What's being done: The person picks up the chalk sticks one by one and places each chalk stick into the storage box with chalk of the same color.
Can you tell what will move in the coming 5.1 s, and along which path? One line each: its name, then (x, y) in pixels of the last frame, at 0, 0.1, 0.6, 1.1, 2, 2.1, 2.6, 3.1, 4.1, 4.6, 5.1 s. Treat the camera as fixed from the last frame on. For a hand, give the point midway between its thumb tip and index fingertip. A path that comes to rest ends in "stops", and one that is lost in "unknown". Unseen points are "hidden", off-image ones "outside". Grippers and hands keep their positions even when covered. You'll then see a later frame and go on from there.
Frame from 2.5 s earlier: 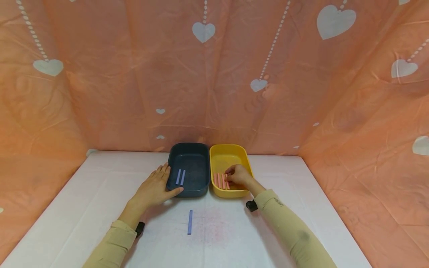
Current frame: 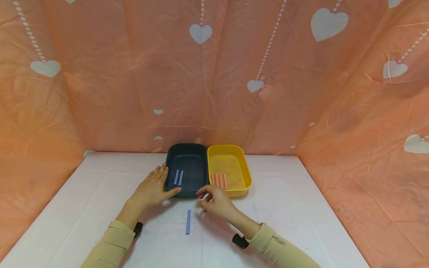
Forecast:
blue chalk stick: (188, 222) (188, 222) (188, 222) (188, 223) (187, 223) (186, 223) (186, 222) (186, 220) (191, 198) (191, 183) (186, 175)
right hand: (195, 200) (193, 203) (187, 212) (184, 216) (180, 216) (180, 216) (180, 216) (180, 212) (185, 190) (186, 177) (182, 168)

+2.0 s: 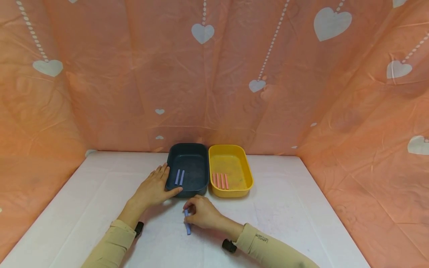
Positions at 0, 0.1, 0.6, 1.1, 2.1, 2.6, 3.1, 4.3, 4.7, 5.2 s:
blue chalk stick: (188, 223) (187, 223) (187, 222) (187, 220) (192, 198) (192, 183) (187, 175) (185, 178) stops
right hand: (181, 216) (181, 216) (181, 216) (181, 212) (187, 190) (187, 177) (183, 168) stops

